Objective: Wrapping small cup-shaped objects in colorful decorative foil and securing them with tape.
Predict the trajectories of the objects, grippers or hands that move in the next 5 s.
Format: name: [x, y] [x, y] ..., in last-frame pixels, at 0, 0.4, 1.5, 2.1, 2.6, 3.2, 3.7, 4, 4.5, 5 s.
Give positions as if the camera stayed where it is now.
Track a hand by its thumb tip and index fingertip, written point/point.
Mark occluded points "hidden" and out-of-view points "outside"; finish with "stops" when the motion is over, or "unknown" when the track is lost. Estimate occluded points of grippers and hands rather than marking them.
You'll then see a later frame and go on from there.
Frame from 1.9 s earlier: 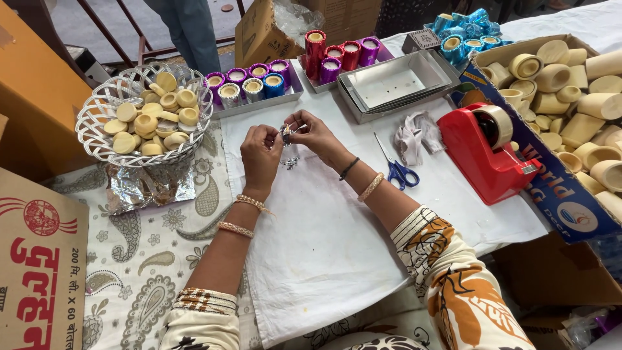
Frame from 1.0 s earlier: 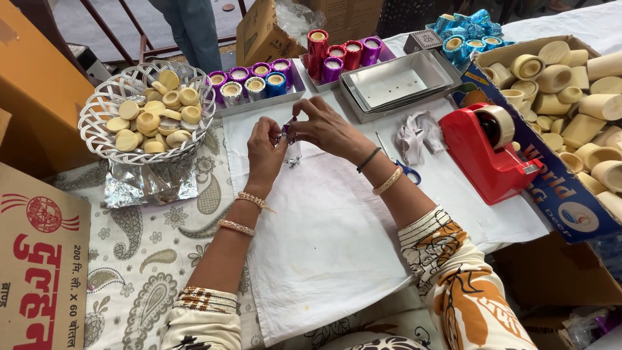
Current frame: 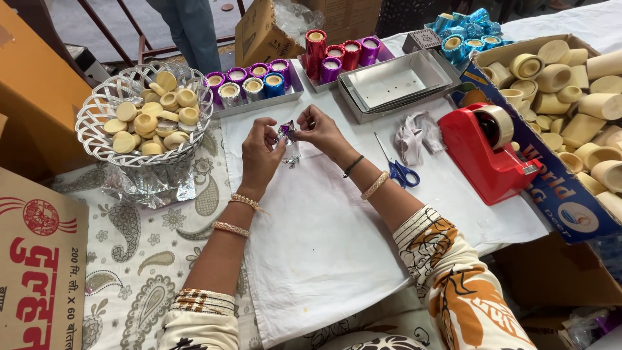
left hand: [285, 139]/[276, 125] [286, 138]/[283, 134] [289, 142]/[289, 137] [293, 144]/[286, 139] [295, 145]/[287, 137] [294, 144]/[289, 123] [294, 143]/[291, 128] [292, 141]/[291, 129] [289, 143]/[291, 131] [291, 154]/[288, 133]
right hand: [291, 135]/[299, 123] [292, 134]/[299, 126] [295, 130]/[292, 116] [291, 134]/[291, 126] [292, 133]/[295, 131] [299, 145]/[290, 139] [296, 135]/[296, 128] [293, 138]/[295, 130] [291, 131]/[292, 128] [292, 132]/[295, 130]

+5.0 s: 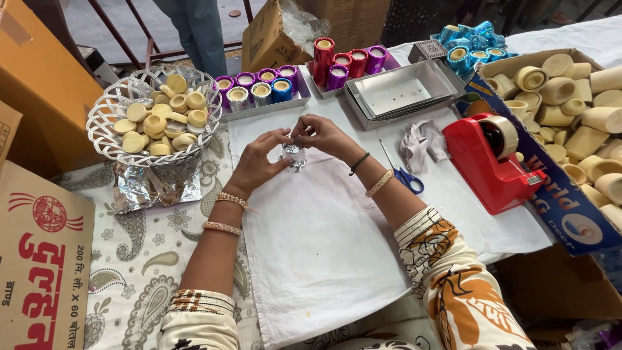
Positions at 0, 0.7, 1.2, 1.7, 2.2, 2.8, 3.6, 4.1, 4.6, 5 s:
small cup in silver and purple foil: [294, 155] [289, 148] stops
piece of clear tape: hidden hidden hidden hidden hidden hidden [532, 165] [534, 176] [517, 207] [349, 125]
left hand: [294, 161]/[291, 140] [292, 154]/[285, 141] [289, 154]/[284, 135] [292, 153]/[289, 130] [288, 149]/[283, 135] [287, 148]/[283, 136] [288, 149]/[283, 138] stops
right hand: [295, 140]/[298, 137] [300, 123]/[297, 125] [292, 136]/[290, 132] [358, 110]/[361, 100] [561, 171]/[562, 167] [526, 158]/[533, 159] [545, 163]/[557, 160] [539, 173]/[541, 175] [526, 196]/[528, 198] [348, 128]/[346, 125]

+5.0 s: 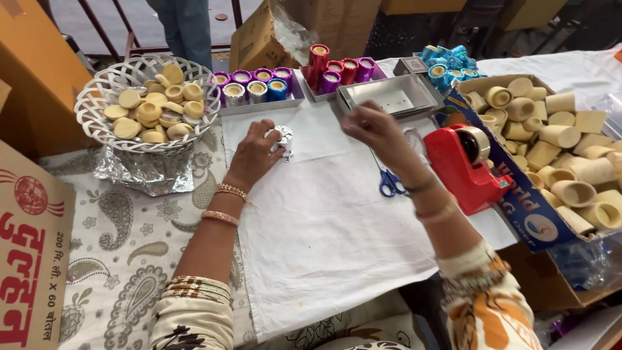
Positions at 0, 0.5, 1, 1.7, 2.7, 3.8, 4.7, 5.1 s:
piece of clear tape: [346, 126] [283, 128] hidden hidden hidden hidden hidden hidden
left hand: [283, 151]/[279, 137] [284, 151]/[280, 137] [285, 150]/[282, 136] [285, 152]/[281, 133] [283, 144]/[272, 123] [279, 151]/[271, 119] [276, 141]/[271, 130] [272, 134]/[268, 128]
right hand: [346, 128]/[344, 126] [282, 124]/[285, 125] [282, 127]/[286, 125] [281, 128]/[287, 117] [294, 113]/[286, 123] [293, 135]/[280, 123] [278, 143]/[283, 134] [278, 142]/[283, 133]

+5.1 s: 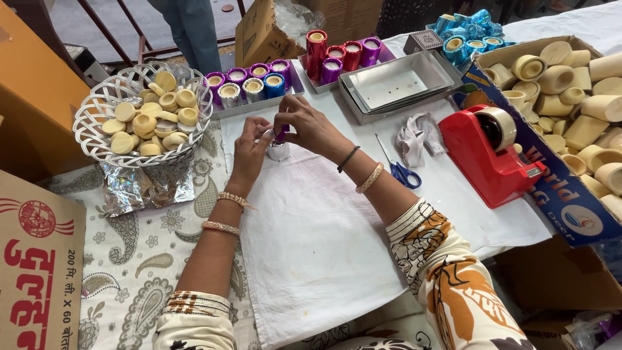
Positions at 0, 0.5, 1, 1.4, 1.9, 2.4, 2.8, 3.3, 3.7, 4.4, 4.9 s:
small cup in silver and purple foil: [278, 144] [276, 139] [271, 139] [262, 128] [270, 136] stops
left hand: [271, 132]/[267, 125] [284, 152]/[274, 142] [281, 147]/[262, 113] [272, 139]/[245, 106] [281, 146]/[262, 113] [268, 138]/[267, 131] [272, 135]/[270, 128] [272, 134]/[268, 129] [268, 131]/[268, 125] [275, 151]/[272, 142] [274, 152]/[273, 144]
right hand: [277, 140]/[281, 130] [276, 138]/[283, 129] [273, 126]/[276, 119] [291, 145]/[285, 121] [287, 139]/[283, 117] [281, 142]/[271, 127] [276, 134]/[276, 126] [275, 135]/[277, 126] [271, 135]/[276, 126] [268, 136]/[277, 129] [284, 122]/[290, 123]

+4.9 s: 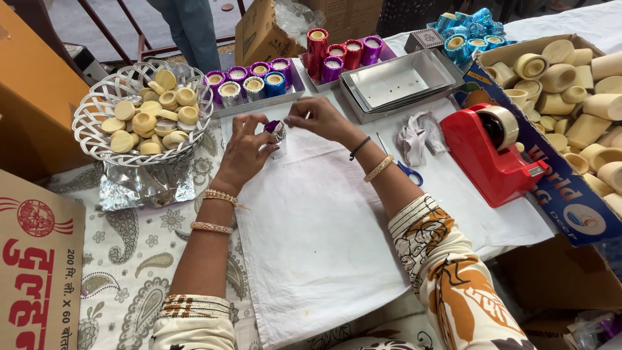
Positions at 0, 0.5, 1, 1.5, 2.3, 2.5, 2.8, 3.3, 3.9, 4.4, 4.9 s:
left hand: [276, 151]/[275, 144] [276, 151]/[276, 144] [278, 151]/[275, 143] [280, 149]/[274, 141] [273, 148]/[273, 140] [272, 148]/[272, 140] [262, 139]/[260, 129] [264, 140]/[268, 135] [264, 133]/[269, 123] [251, 134]/[257, 134] [272, 148]/[273, 139]
right hand: [286, 121]/[292, 122] [286, 137]/[281, 135] [284, 150]/[282, 139] [282, 148]/[281, 135] [281, 148]/[282, 129] [278, 145]/[279, 130] [280, 142]/[283, 129] [280, 145]/[280, 129] [286, 142]/[279, 131] [287, 144]/[275, 136] [283, 147]/[274, 138]

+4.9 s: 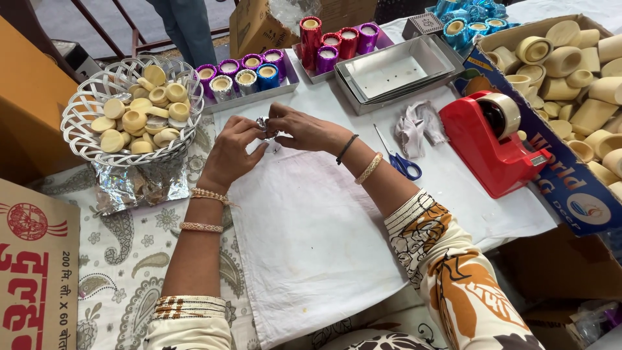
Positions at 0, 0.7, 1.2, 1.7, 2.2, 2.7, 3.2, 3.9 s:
left hand: [264, 145]/[265, 135] [267, 145]/[265, 131] [266, 141]/[266, 132] [266, 144]/[264, 134] [270, 146]/[264, 136] [268, 144]/[264, 136] [266, 138]/[258, 124] [259, 124]/[260, 117]
right hand: [277, 143]/[266, 134] [274, 138]/[271, 127] [277, 133]/[271, 125] [277, 140]/[269, 133] [273, 144]/[270, 136] [275, 130]/[274, 124] [272, 142]/[270, 135] [274, 142]/[273, 138]

